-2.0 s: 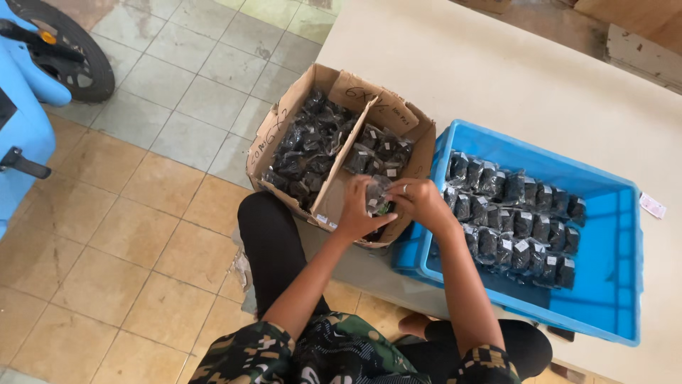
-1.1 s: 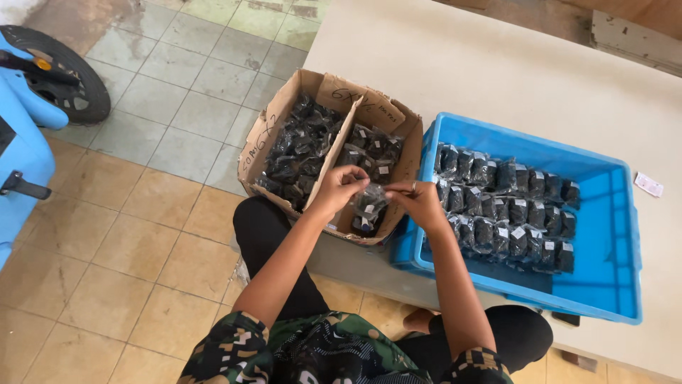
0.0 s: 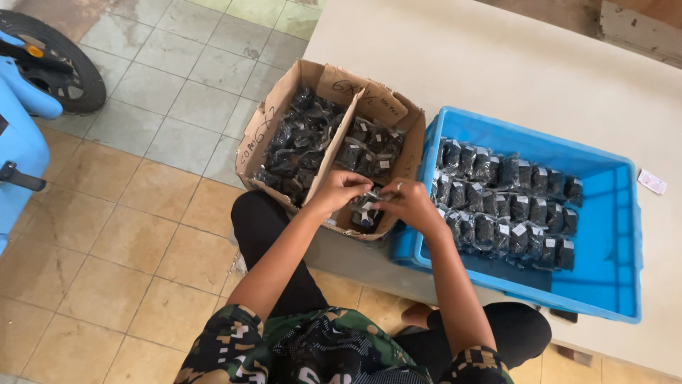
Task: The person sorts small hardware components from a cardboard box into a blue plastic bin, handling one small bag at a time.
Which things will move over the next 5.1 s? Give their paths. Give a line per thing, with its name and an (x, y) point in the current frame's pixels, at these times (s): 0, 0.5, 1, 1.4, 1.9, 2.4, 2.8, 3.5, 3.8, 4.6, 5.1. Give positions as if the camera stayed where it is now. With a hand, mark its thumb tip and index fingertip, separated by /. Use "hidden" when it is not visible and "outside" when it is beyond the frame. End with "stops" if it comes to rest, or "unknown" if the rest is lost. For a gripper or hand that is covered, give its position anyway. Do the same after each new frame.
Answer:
small clear bag of black screws with white label: (367, 201) (370, 201) (358, 185) (355, 177) (361, 179) (355, 191) (364, 206) (362, 209) (362, 210) (355, 202) (354, 199)
small metal stapler: (364, 220) (364, 220) (364, 220) (375, 209) (392, 193) (414, 173) (404, 173) (388, 180) (382, 182) (417, 171) hidden
left hand: (371, 187)/(372, 181) (366, 188)/(364, 186) (352, 173)/(352, 172) (347, 163)/(348, 165) (352, 166)/(352, 167) (352, 179)/(353, 180) (363, 190)/(364, 189) (364, 189)/(365, 187) (363, 193)/(360, 189) (350, 182)/(344, 178) (342, 173)/(337, 173)
right hand: (375, 205)/(378, 196) (376, 189)/(379, 188) (382, 156)/(374, 163) (355, 208)/(355, 210) (359, 194)/(354, 199) (445, 159)/(421, 162) (431, 151)/(420, 148) (426, 171)/(384, 175) (417, 171)/(377, 179) (450, 158)/(425, 162) (381, 188)/(368, 185)

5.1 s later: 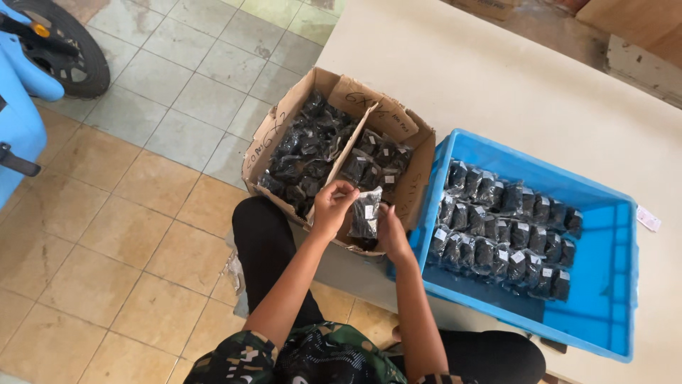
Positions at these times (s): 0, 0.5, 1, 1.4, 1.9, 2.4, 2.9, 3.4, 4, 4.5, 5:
small clear bag of black screws with white label: (364, 214) (376, 198) (390, 195) (383, 191) (385, 193) (361, 192) (371, 195) (388, 171) (382, 161) (384, 153) (306, 140)
small clear bag of black screws with white label: (355, 166) (355, 166) (355, 166) (355, 166) (355, 166) (355, 166) (355, 166) (355, 166) (355, 166) (362, 156) (295, 143)
left hand: (358, 189)/(352, 188) (382, 200)/(374, 193) (391, 207)/(386, 198) (379, 198)/(376, 189) (381, 207)/(372, 193) (365, 189)/(364, 190) (370, 208)/(357, 196) (379, 182)/(382, 169) (364, 195)/(376, 170) (368, 162)/(362, 139) (299, 148)/(289, 137)
right hand: (392, 205)/(378, 200) (381, 205)/(382, 193) (385, 207)/(394, 199) (391, 210)/(415, 197) (382, 210)/(395, 202) (371, 212)/(391, 193) (370, 210)/(380, 201) (381, 182)/(390, 181) (379, 172)/(386, 170) (375, 158)/(387, 148) (297, 148)/(310, 133)

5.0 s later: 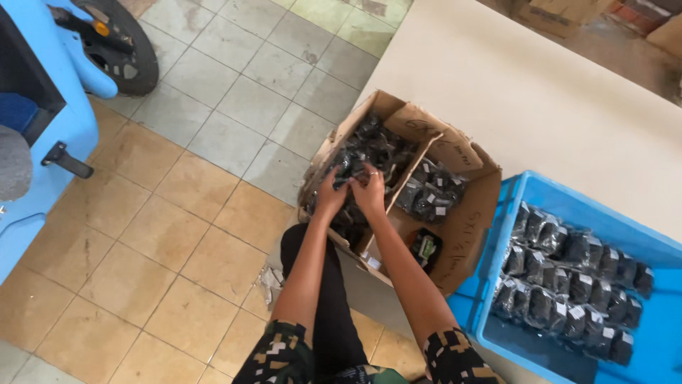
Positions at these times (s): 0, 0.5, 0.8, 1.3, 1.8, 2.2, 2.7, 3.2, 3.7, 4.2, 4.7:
small clear bag of black screws with white label: (359, 171) (337, 168) (333, 164) hidden hidden hidden hidden hidden hidden hidden hidden
small clear bag of black screws: hidden hidden hidden (390, 200) (461, 259) (465, 257) (448, 257) (438, 263) (438, 245) (415, 242) (428, 238)
left hand: (351, 179)/(340, 165) (335, 172)/(329, 181) (334, 171)/(333, 179) (355, 185)/(356, 177) (452, 262)/(446, 237) (444, 234)/(439, 241) (449, 241)/(447, 238) (435, 239)/(434, 241) (440, 234)/(440, 228) (416, 229)/(415, 225) (428, 226)/(423, 219)
right hand: (349, 179)/(363, 163) (330, 183)/(338, 176) (336, 187)/(343, 180) (396, 205)/(397, 200) (463, 262)/(473, 255) (466, 263)/(477, 272) (449, 270)/(465, 252) (459, 247)/(455, 248) (464, 226)/(452, 227) (391, 261)/(392, 258) (409, 243)/(417, 242)

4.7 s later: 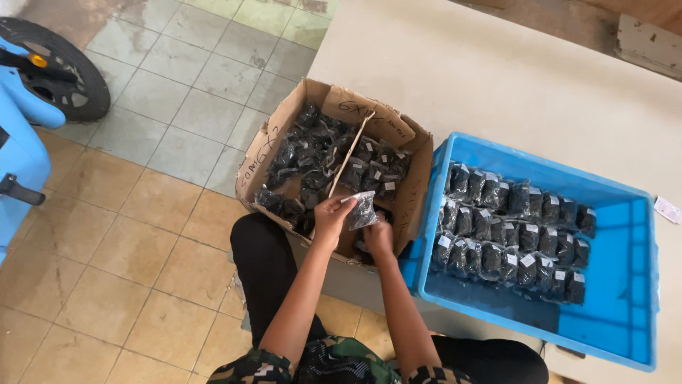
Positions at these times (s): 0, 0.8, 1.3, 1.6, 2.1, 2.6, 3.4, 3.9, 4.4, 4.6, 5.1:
small metal stapler: hidden (397, 242) (397, 259) (400, 246) (400, 230) (408, 233) (383, 241) (384, 243) (390, 240) (390, 235) (376, 218)
small clear bag of black screws: (361, 210) (359, 240) (361, 247) (363, 242) (371, 232) (371, 234) (371, 215) (371, 219) (375, 215) (372, 216) (361, 206)
left hand: (358, 199)/(354, 193) (377, 212)/(381, 203) (364, 203)/(374, 212) (355, 192)/(389, 203) (381, 212)/(382, 203) (380, 221)/(379, 217) (370, 200)/(371, 200) (376, 207)/(380, 210) (379, 205)/(381, 213) (372, 200)/(375, 209) (363, 192)/(362, 201)
right hand: (359, 222)/(367, 220) (370, 227)/(390, 183) (373, 233)/(391, 191) (381, 223)/(390, 193) (383, 218)/(394, 189) (382, 216)/(397, 195) (374, 219)/(384, 207) (378, 222)/(388, 210) (383, 216)/(393, 207) (379, 215)/(386, 202) (369, 208)/(365, 193)

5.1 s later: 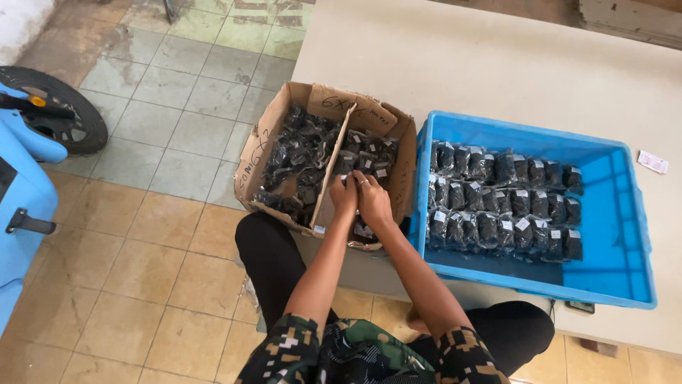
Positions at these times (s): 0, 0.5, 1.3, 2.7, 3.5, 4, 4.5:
small metal stapler: (359, 183) (356, 182) (375, 197) (363, 225) stops
small clear bag of black screws: (350, 187) (347, 184) (344, 193) (360, 198) (363, 190) (374, 181) (375, 177)
left hand: (351, 174)/(351, 183) (344, 180)/(346, 187) (334, 178)/(333, 178) (356, 185)/(357, 185) (368, 177)/(364, 178) (371, 198)/(367, 187) (370, 197)/(363, 186)
right hand: (357, 186)/(351, 173) (357, 189)/(351, 173) (370, 206)/(372, 180) (357, 214)/(363, 199) (378, 176)/(375, 178) (403, 165)/(396, 171) (375, 186)/(373, 190)

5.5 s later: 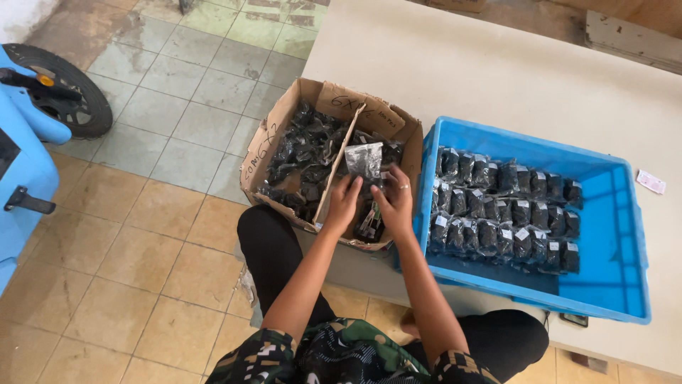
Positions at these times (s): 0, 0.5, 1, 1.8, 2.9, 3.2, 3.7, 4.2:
small clear bag of black screws: (364, 165) (371, 175) (370, 174) (376, 171) (366, 201) (368, 203) (370, 208) (370, 211)
left hand: (360, 178)/(363, 180) (367, 194)/(361, 184) (380, 197)/(370, 178) (370, 193)/(361, 184) (357, 207)/(361, 192) (362, 218)/(365, 196) (366, 203)/(364, 207) (363, 198)/(366, 197)
right hand: (373, 187)/(390, 166) (376, 192)/(381, 178) (364, 196)/(377, 177) (371, 188)/(379, 175) (383, 202)/(381, 192) (383, 197)/(381, 189) (379, 198)/(380, 191) (382, 199)/(387, 191)

